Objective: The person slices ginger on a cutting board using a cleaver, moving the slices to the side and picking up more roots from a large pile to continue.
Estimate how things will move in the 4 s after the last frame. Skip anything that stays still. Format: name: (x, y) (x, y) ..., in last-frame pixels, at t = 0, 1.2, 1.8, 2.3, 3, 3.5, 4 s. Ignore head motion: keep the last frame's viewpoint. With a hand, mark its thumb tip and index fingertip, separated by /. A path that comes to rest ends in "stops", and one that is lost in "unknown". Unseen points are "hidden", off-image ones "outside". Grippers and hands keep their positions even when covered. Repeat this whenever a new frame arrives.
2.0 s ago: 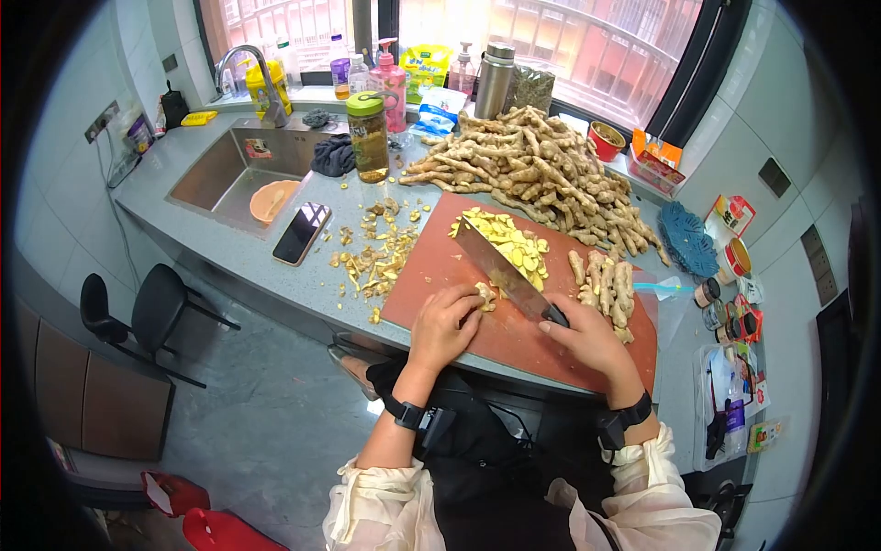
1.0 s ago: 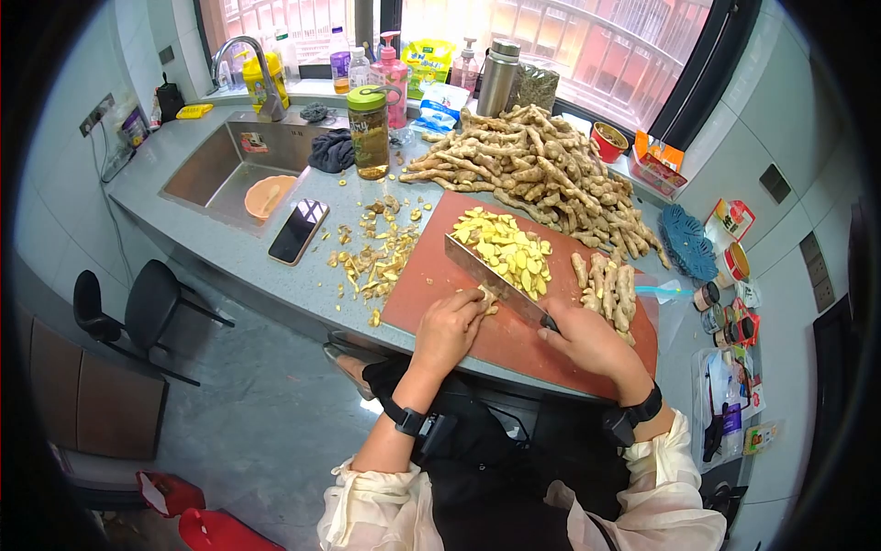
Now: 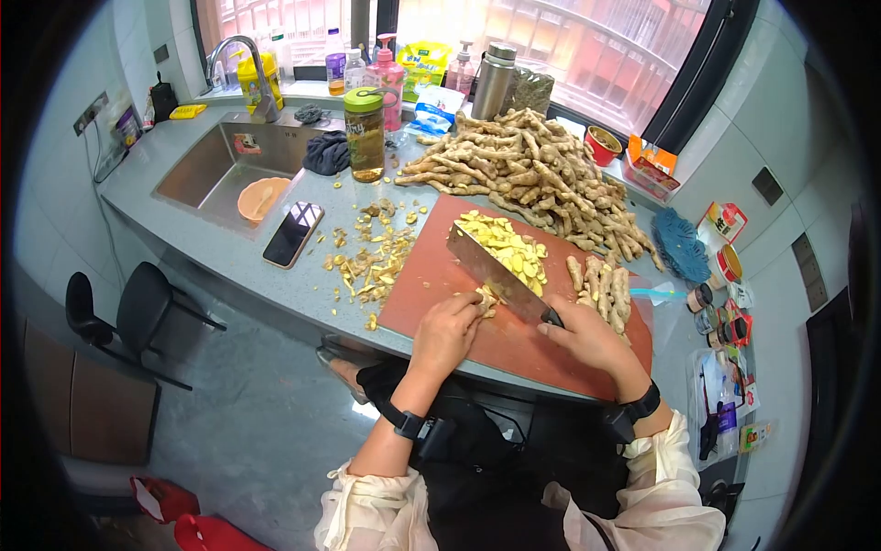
cleaver with black handle: (500, 278) (478, 271) (494, 280) (491, 279) (492, 281) (478, 270) (494, 275)
right hand: (540, 330)/(544, 312) (513, 322)/(522, 305) (533, 331)/(536, 311) (533, 332)/(539, 314) (533, 333)/(538, 313) (513, 319)/(525, 305) (533, 326)/(542, 311)

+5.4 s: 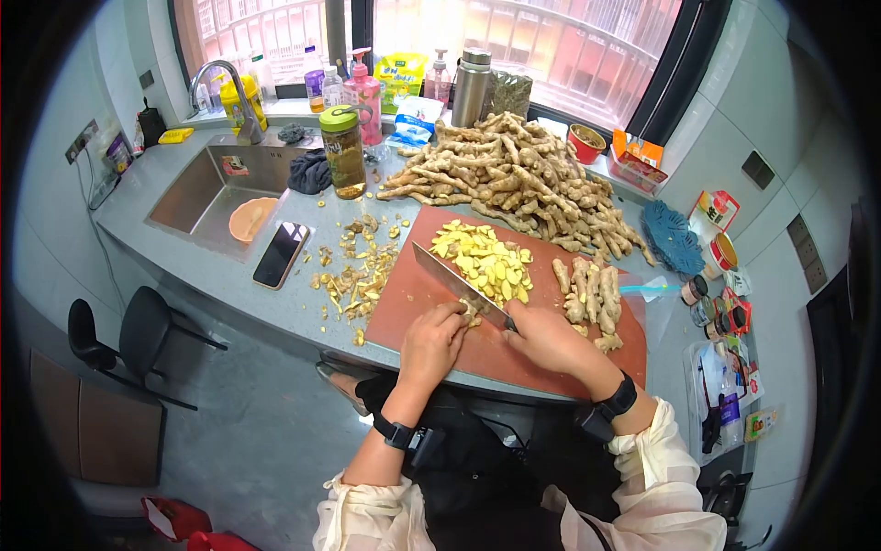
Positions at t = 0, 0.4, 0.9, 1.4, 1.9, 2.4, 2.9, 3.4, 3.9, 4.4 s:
cleaver with black handle: (463, 288) (436, 274) (462, 290) (490, 303) (488, 290) (479, 293) (477, 294) (439, 268) (469, 291) (450, 275)
right hand: (503, 336)/(515, 320) (476, 320)/(485, 308) (501, 335)/(511, 322) (525, 350)/(530, 331) (530, 345)/(535, 325) (522, 345)/(527, 325) (519, 343)/(529, 326) (478, 313)/(487, 296) (510, 338)/(521, 324) (489, 323)/(499, 310)

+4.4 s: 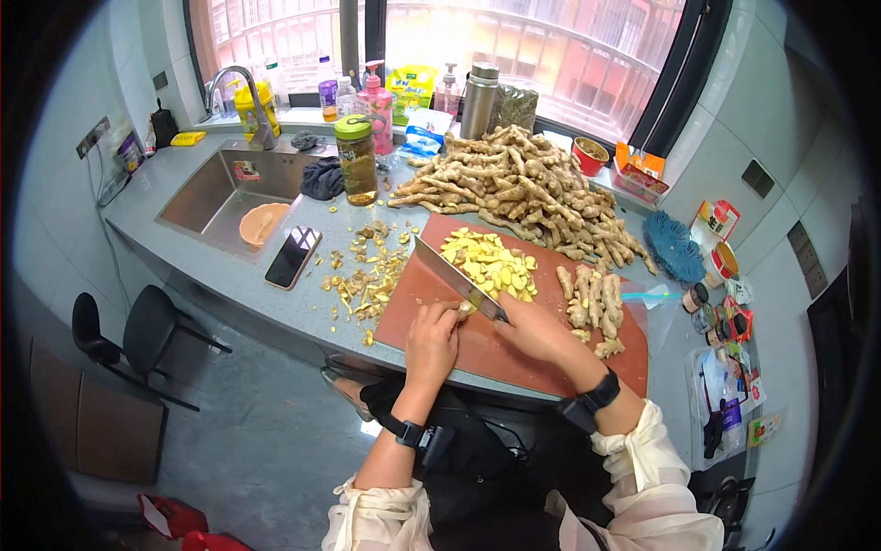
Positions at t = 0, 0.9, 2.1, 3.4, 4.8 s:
cleaver with black handle: (458, 278) (489, 290) (463, 286) (457, 275) (513, 295)
right hand: (495, 325)/(505, 313) (527, 341)/(530, 322) (506, 334)/(515, 316) (497, 319)/(498, 303) (546, 340)/(538, 321)

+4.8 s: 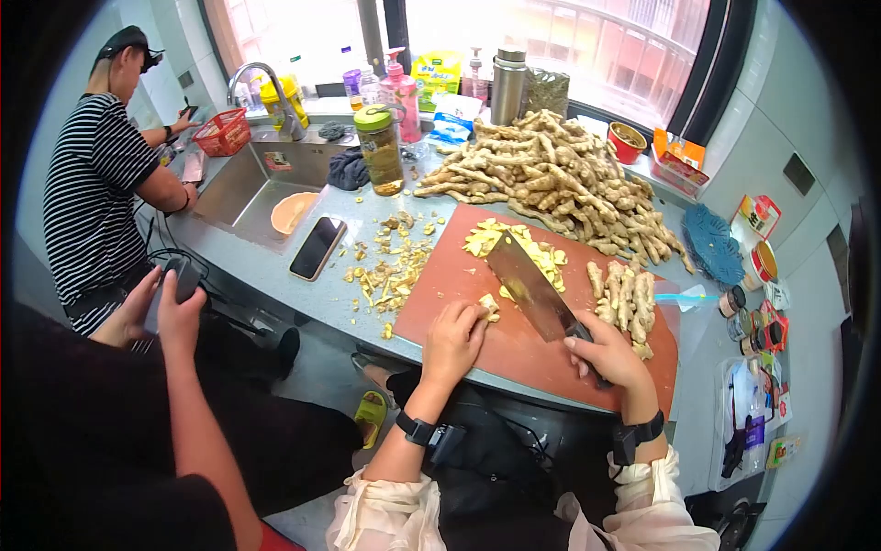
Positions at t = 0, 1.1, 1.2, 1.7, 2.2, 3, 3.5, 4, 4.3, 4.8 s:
left hand: (484, 321)/(482, 313) (392, 344)/(387, 340) (389, 335)/(386, 329) (365, 328)/(344, 305) (356, 296)/(344, 275) (368, 265)/(350, 247) (371, 262)/(353, 245) (384, 251)/(375, 235) (371, 246)/(359, 234) (380, 253)/(379, 239)

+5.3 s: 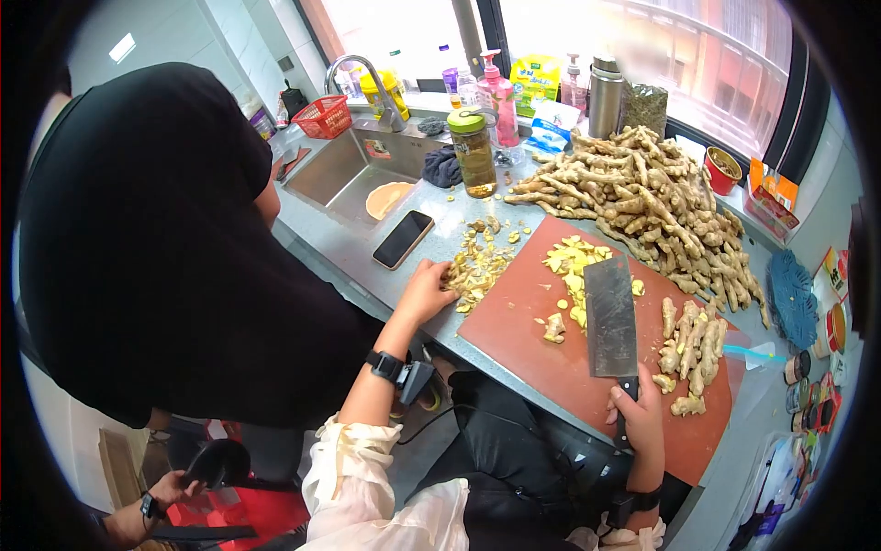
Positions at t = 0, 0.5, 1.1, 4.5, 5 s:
left hand: (457, 296)/(450, 262) (455, 321)/(455, 274) (472, 297)/(465, 266) stops
right hand: (614, 391)/(616, 364) (619, 386)/(627, 358) (620, 381)/(630, 351) unknown

